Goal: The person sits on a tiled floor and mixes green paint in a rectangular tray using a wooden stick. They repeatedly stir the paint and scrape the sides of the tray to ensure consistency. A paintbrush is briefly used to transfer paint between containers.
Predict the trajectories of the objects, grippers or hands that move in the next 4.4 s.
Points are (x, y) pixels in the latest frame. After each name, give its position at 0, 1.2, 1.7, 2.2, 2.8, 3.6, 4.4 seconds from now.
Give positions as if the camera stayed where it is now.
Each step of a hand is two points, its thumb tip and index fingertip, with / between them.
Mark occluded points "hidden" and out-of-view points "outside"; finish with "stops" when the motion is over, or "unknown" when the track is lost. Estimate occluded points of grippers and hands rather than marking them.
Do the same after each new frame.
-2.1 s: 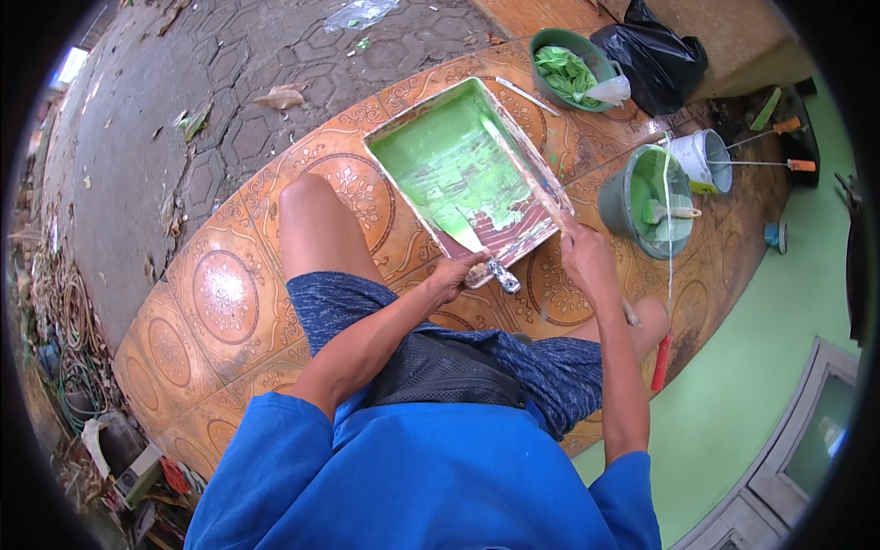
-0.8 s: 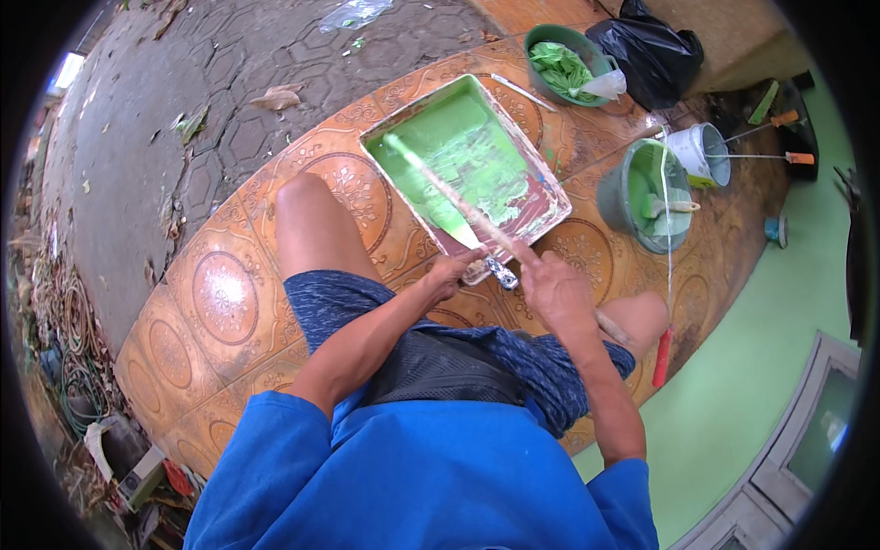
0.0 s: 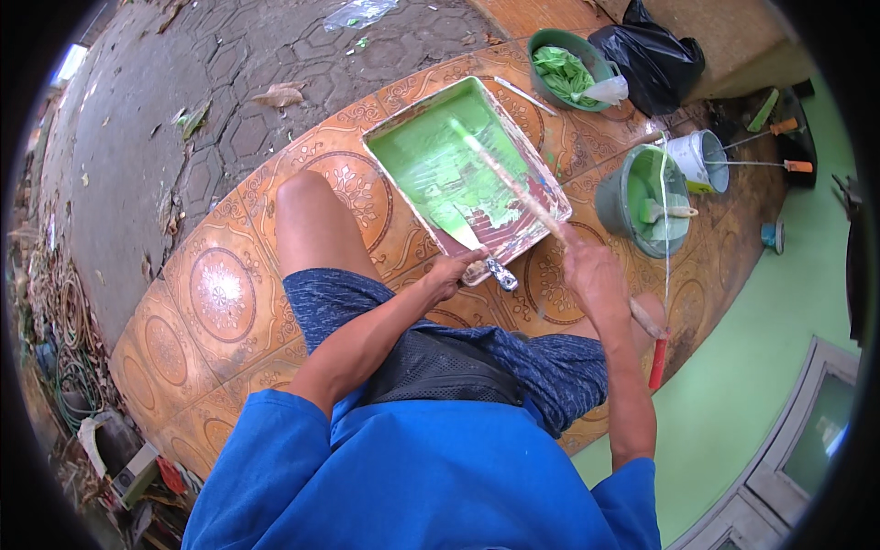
wooden stirring stick: (553, 224) (531, 236) (521, 241) (507, 246) (496, 247) (513, 247) (557, 219)
right hand: (571, 251)/(567, 226) (550, 256)/(547, 232) (540, 266)/(534, 243) (530, 266)/(524, 245) (517, 265)/(512, 242) (532, 269)/(529, 246) (569, 240)/(566, 219)

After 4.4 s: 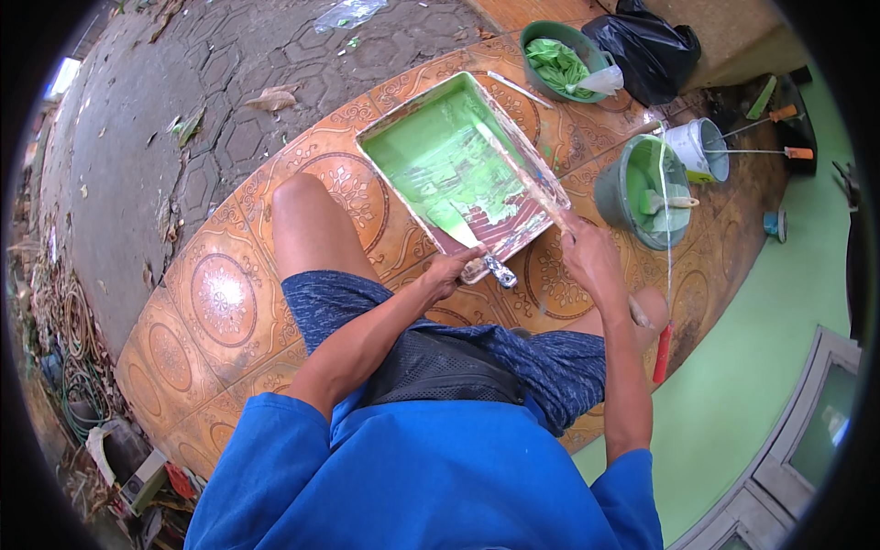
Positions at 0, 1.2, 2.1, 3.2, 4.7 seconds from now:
wooden stirring stick: (554, 213) (530, 219) (491, 240) (539, 226) (538, 228)
right hand: (567, 234)/(563, 213) (545, 235)/(542, 214) (518, 261)/(514, 239) (553, 249)/(548, 228) (554, 244)/(549, 222)

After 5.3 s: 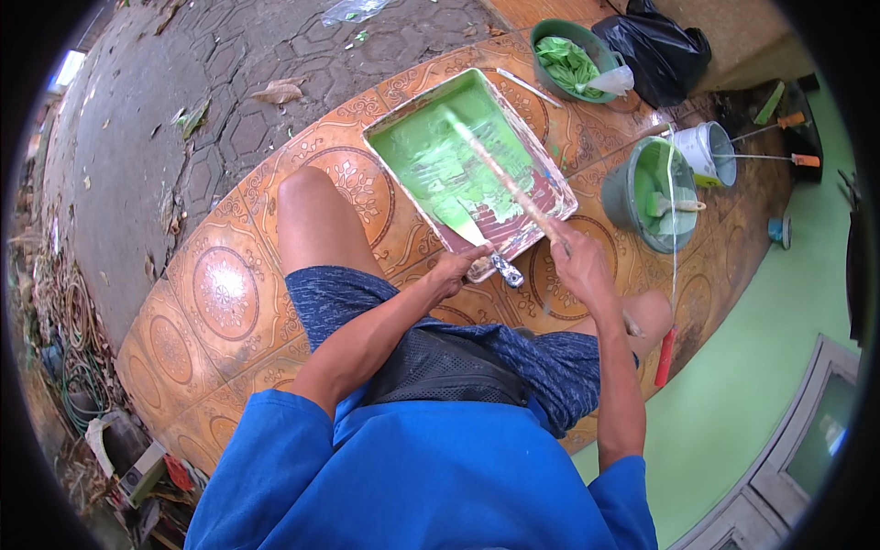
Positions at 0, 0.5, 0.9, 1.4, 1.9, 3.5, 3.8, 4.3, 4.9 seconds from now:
wooden stirring stick: (542, 221) (513, 236) (500, 242) (523, 232) (554, 224) (543, 228) (541, 234) (526, 236) (543, 223)
right hand: (557, 239)/(554, 218) (531, 256)/(526, 233) (523, 260)/(517, 236) (540, 252)/(536, 231) (572, 240)/(569, 220) (560, 246)/(555, 225) (554, 251)/(554, 230) (547, 261)/(547, 246) (555, 246)/(553, 235)

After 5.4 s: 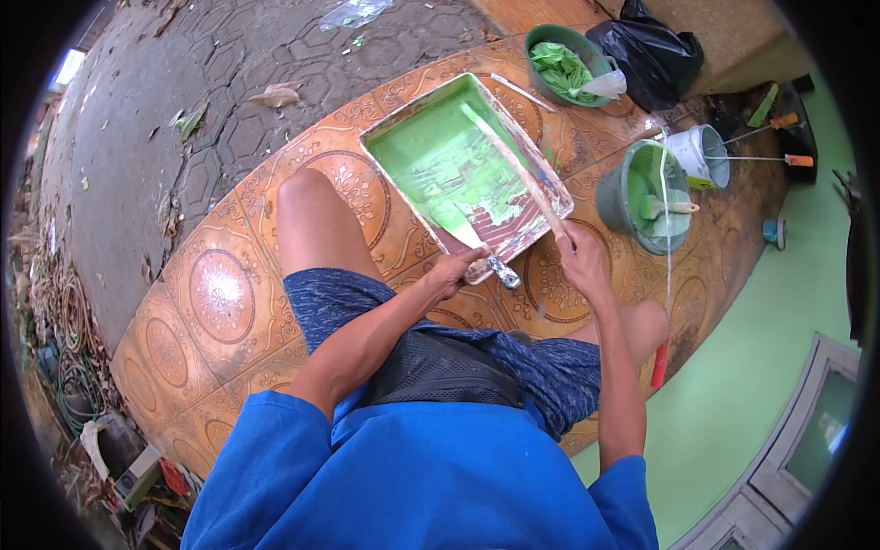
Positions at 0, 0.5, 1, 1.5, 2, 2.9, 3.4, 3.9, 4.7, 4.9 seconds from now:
wooden stirring stick: (549, 212) (545, 217) (505, 235) (499, 238) (512, 231) (523, 227) (551, 222) (576, 202) (567, 201) (564, 199)
paint scraper with speckled handle: (476, 243) (475, 243) (476, 244) (473, 244) (474, 243) (475, 243) (477, 245) (473, 241) (496, 243) (495, 243)
left hand: (485, 250)/(485, 252) (484, 251)/(483, 253) (486, 252)/(482, 252) (482, 251)/(482, 252) (484, 251)/(483, 253) (484, 251)/(484, 253) (490, 253)/(484, 258) (482, 247)/(481, 248) (504, 245)/(503, 251) (503, 248)/(503, 252)
right hand: (559, 234)/(557, 224) (553, 227)/(553, 217) (529, 260)/(527, 249) (519, 255)/(519, 241) (524, 251)/(524, 237) (535, 246)/(535, 234) (564, 240)/(563, 227) (587, 213)/(584, 206) (587, 224)/(588, 211) (589, 221)/(586, 206)

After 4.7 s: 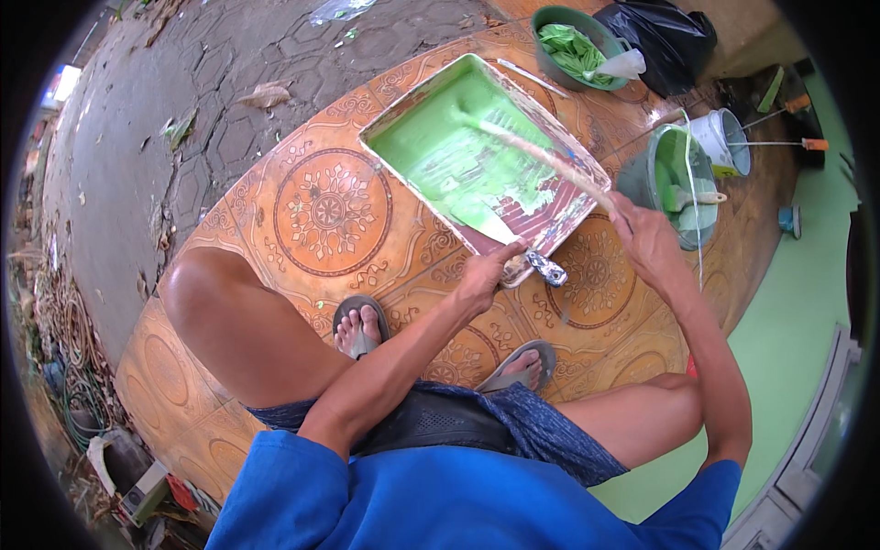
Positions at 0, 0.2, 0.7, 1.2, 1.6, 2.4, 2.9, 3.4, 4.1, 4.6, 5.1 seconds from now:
wooden stirring stick: (591, 188) (588, 185) (608, 190) (594, 194) (591, 183) (583, 178) (567, 191) (559, 191) (600, 182) (609, 189) (609, 186)
rectangular paint tray: (481, 165) (479, 166) (488, 162) (483, 163) (482, 164) (481, 164) (480, 165) (480, 166) (485, 168) (499, 170) (498, 170)
right hand: (616, 213)/(615, 198) (618, 210)/(613, 193) (615, 206)/(612, 192) (613, 206)/(609, 191) (613, 200)/(610, 183) (599, 189)/(598, 175) (585, 205)/(582, 185) (579, 209)/(574, 191) (614, 201)/(612, 185) (628, 206)/(629, 192) (634, 209)/(633, 195)

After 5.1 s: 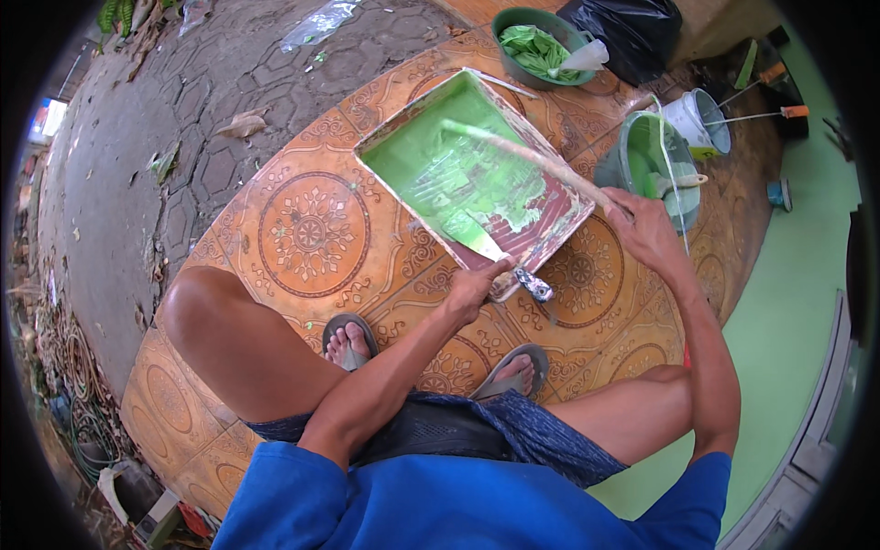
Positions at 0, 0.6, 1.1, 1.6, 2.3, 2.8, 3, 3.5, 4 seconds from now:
wooden stirring stick: (586, 187) (591, 192) (592, 188) (585, 191) (581, 194) (560, 199) (560, 196) (573, 190) (592, 193)
right hand: (612, 208)/(611, 194) (609, 204)/(606, 191) (602, 201)/(601, 185) (598, 207)/(595, 188) (596, 209)/(592, 190) (576, 214)/(572, 194) (571, 208)/(569, 188) (584, 201)/(582, 185) (609, 209)/(609, 195)

